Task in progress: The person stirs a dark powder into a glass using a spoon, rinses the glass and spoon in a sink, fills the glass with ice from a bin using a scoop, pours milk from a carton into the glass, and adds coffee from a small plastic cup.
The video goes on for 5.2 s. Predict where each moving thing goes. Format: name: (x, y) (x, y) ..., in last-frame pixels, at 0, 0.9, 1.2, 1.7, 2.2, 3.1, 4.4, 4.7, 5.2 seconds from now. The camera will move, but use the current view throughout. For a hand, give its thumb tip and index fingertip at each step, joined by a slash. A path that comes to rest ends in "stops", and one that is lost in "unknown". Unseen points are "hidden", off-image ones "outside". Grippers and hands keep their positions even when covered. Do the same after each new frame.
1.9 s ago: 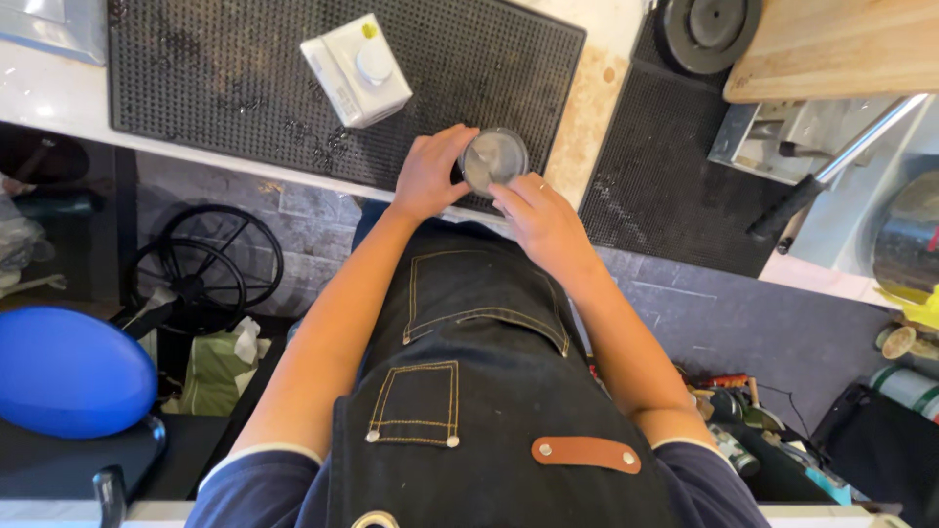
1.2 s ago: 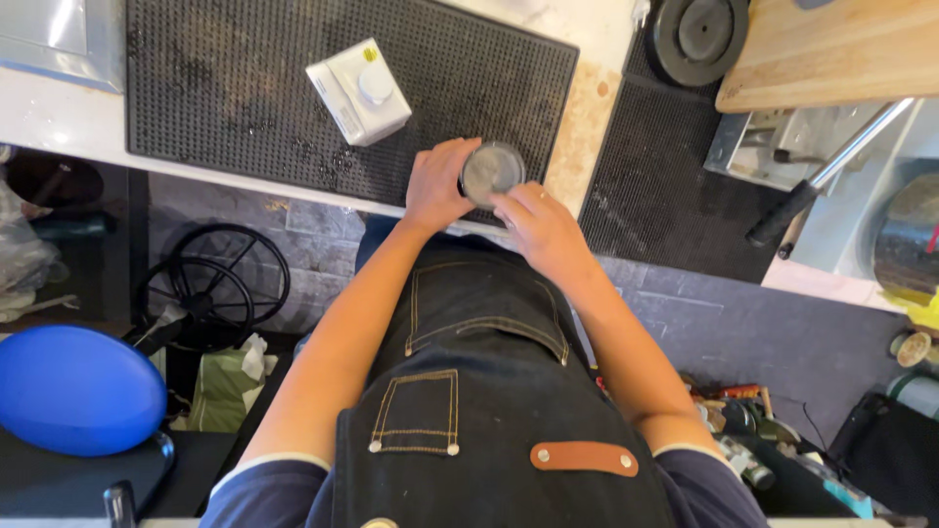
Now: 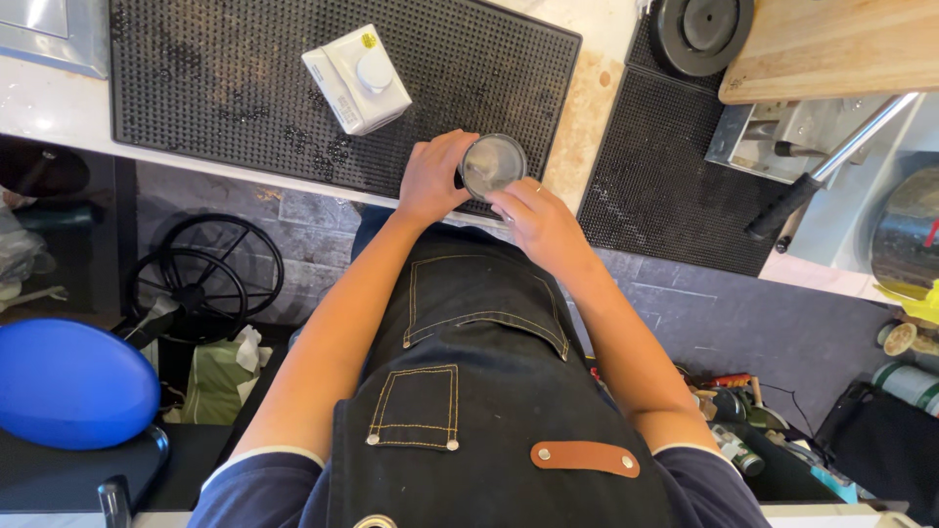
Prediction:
clear drinking glass: (491, 166) (508, 162) (580, 163) (628, 147) (617, 131) (607, 331) (555, 284) (569, 220) (542, 172)
metal fork: (490, 191) (519, 147) (585, 103) (651, 86) (669, 79) (682, 242) (549, 271) (572, 253) (532, 204)
left hand: (481, 187)/(474, 136) (510, 194)/(500, 115) (540, 190)/(570, 82) (560, 172)/(605, 53) (555, 164)/(600, 35) (538, 296)/(566, 189) (516, 287)/(532, 190) (504, 264)/(534, 179) (500, 210)/(513, 148)
right hand: (503, 216)/(489, 197) (526, 144)/(524, 140) (601, 73)/(587, 101) (698, 31)/(654, 76) (707, 42)/(672, 77) (778, 242)/(735, 232) (539, 264)/(550, 263) (595, 253)/(586, 254) (541, 221)/(545, 218)

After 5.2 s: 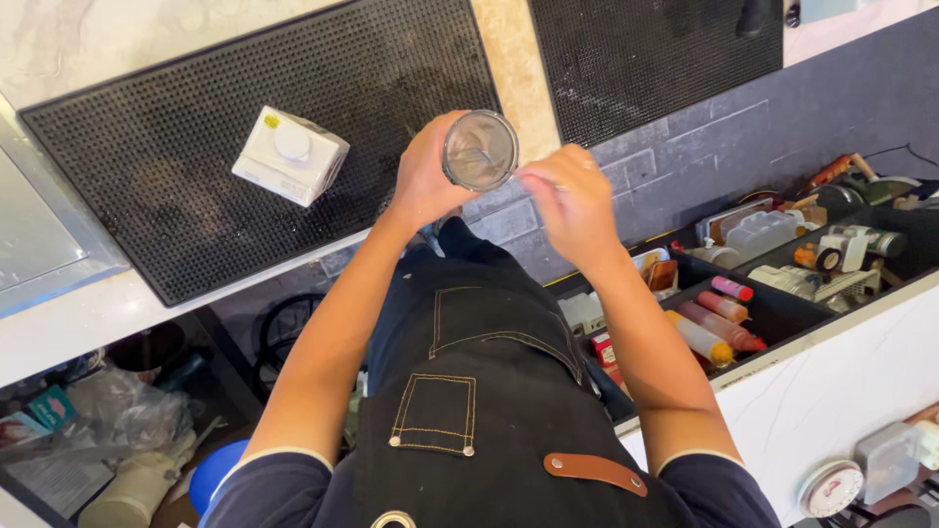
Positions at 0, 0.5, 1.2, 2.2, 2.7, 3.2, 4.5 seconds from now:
clear drinking glass: (478, 151) (473, 143) (471, 137) (638, 50) hidden hidden hidden
metal fork: (506, 169) (510, 154) (509, 160) outside outside outside outside
left hand: (490, 182)/(469, 117) (491, 169)/(464, 111) (482, 166)/(441, 99) (871, 28)/(919, 29) outside outside outside
right hand: (525, 178)/(526, 174) (518, 158)/(512, 153) (538, 166)/(530, 160) outside outside outside outside

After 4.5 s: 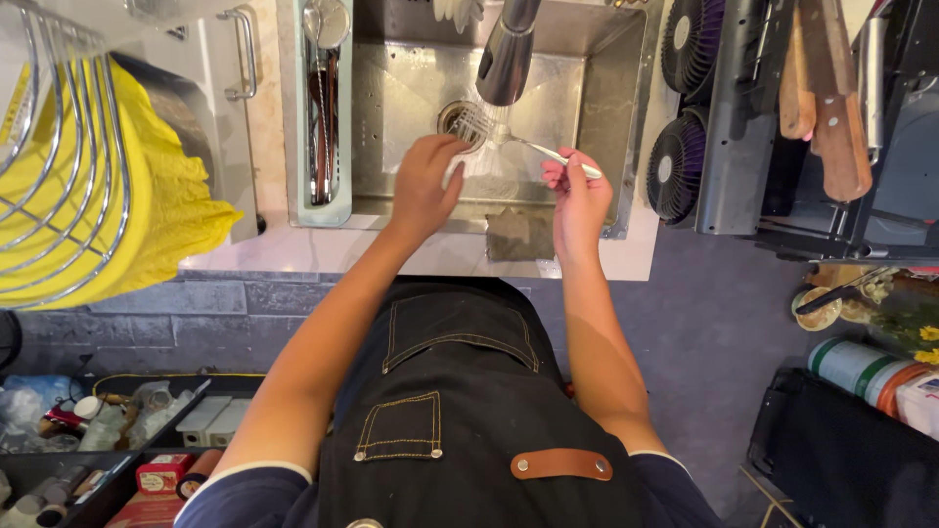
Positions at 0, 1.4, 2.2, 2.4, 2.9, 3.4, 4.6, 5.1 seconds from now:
metal fork: (537, 148) (504, 136) (561, 139) (521, 130) (488, 118) (489, 129) (624, 180) (608, 192)
dark red scrubbing cloth: hidden hidden hidden hidden outside outside (613, 125) (613, 127)
left hand: (461, 167)/(465, 143) (484, 112)/(488, 117) (495, 85)/(474, 86) (494, 91)/(487, 109) outside (388, 15)/(380, 4) (600, 80)/(602, 107) (627, 114)/(620, 123)
right hand: (575, 158)/(562, 149) (543, 158)/(533, 146) (591, 165)/(586, 153) (532, 155)/(534, 142) (495, 153)/(497, 137) (502, 166)/(498, 155) (628, 213)/(610, 219) (607, 210)/(590, 220)

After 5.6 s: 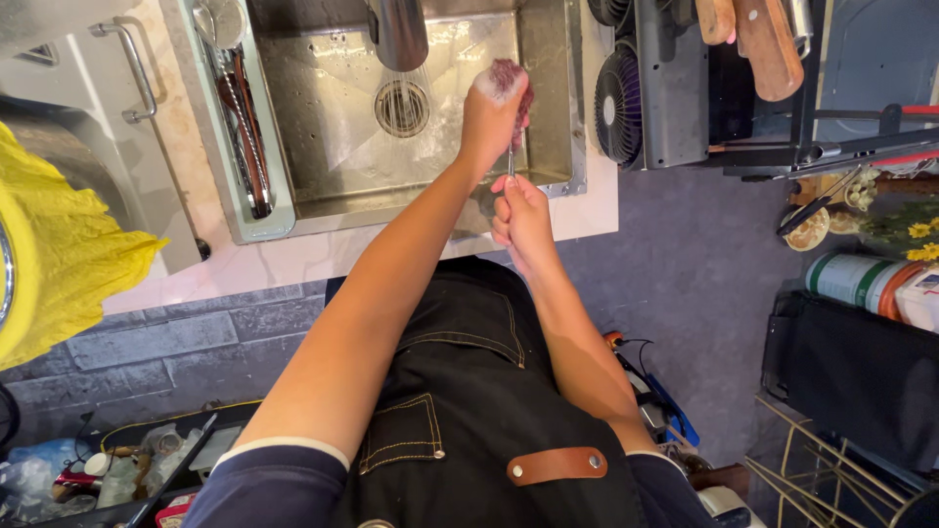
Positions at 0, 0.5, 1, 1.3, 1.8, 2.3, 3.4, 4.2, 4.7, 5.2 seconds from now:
metal fork: (511, 155) (523, 155) (472, 169) (452, 173) (410, 145) (425, 148) (318, 88) (366, 68) (367, 102) (348, 123)
dark red scrubbing cloth: (509, 85) (525, 109) (430, 144) (318, 60) outside stops
left hand: (524, 77)/(521, 88) (534, 105)/(534, 109) (427, 128)/(438, 137) (311, 40)/(305, 41) (327, 23)/outside (410, 145)/(385, 120) (310, 74)/(305, 59) (364, 58)/(367, 59) (358, 68)/(349, 69) (332, 68)/(333, 69)
right hand: (511, 180)/(498, 193) (522, 178)/(509, 190) (482, 195)/(469, 202) (469, 193)/(460, 207) (429, 174)/(416, 187) (444, 161)/(437, 175) (352, 44)/(350, 51) (388, 81)/(377, 92) (374, 100)/(368, 117) (349, 83)/(347, 86)

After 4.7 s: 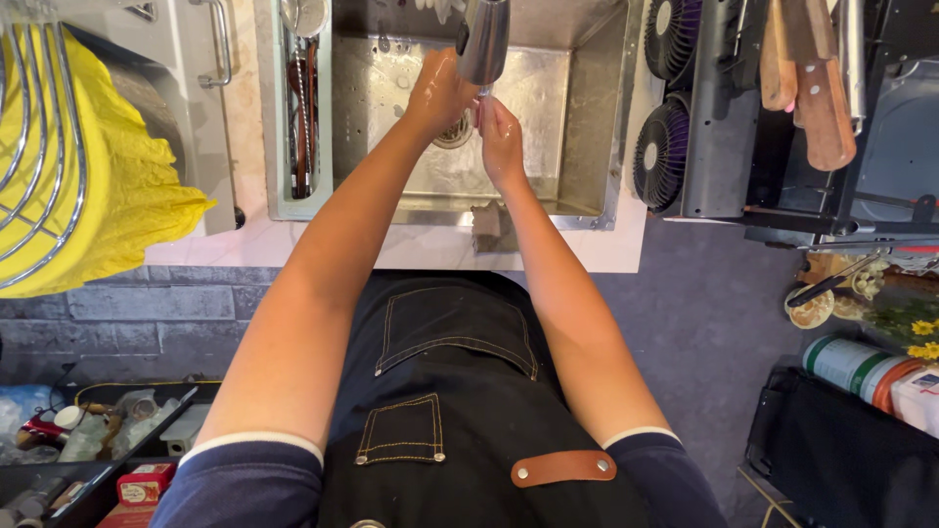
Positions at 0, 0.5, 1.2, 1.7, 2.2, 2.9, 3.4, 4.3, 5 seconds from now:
metal fork: (478, 106) (456, 122) (455, 131) (471, 131) (457, 135) (476, 100) (471, 107) (601, 242) (636, 222)
left hand: (479, 74)/(470, 73) (456, 70)/(456, 71) (447, 92)/(452, 89) (460, 95)/(451, 90) (459, 96)/(456, 101) (480, 43)/(475, 60) (473, 70)/(461, 67) (577, 258)/(583, 252) (614, 363)/(605, 322)
right hand: (486, 105)/(475, 120) (463, 85)/(459, 87) (449, 27)/(458, 51) (437, 8)/(444, 39) (429, 20)/outside outside outside (598, 231)/(583, 246) (643, 242)/(631, 254)

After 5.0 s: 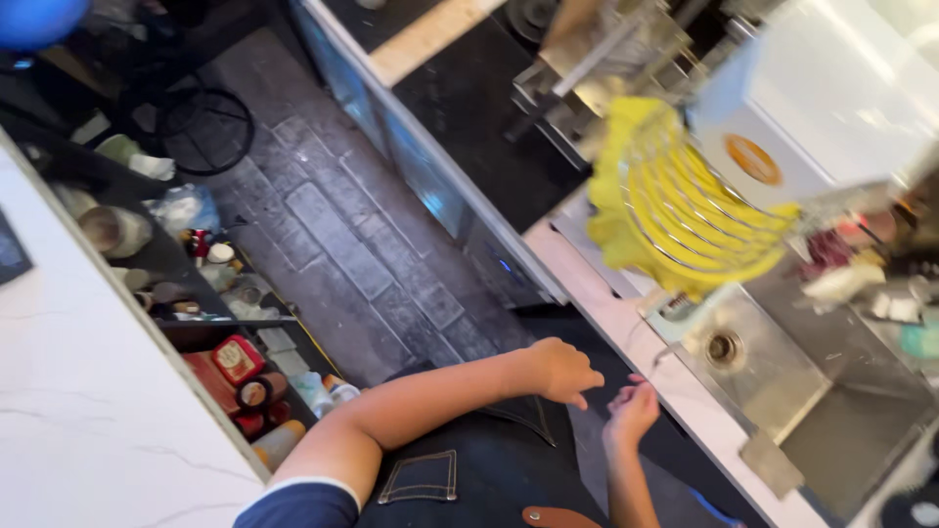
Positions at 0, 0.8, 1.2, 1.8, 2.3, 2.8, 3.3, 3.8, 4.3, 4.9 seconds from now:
metal fork: (654, 364) (260, 203) (157, 66) outside outside outside outside outside hidden hidden
left hand: (583, 416)/(596, 391) (231, 203)/(240, 195) (104, 11)/(106, 3) outside outside outside outside outside outside outside
right hand: (647, 380)/(632, 381) (250, 203)/(250, 211) outside outside outside outside outside outside outside outside

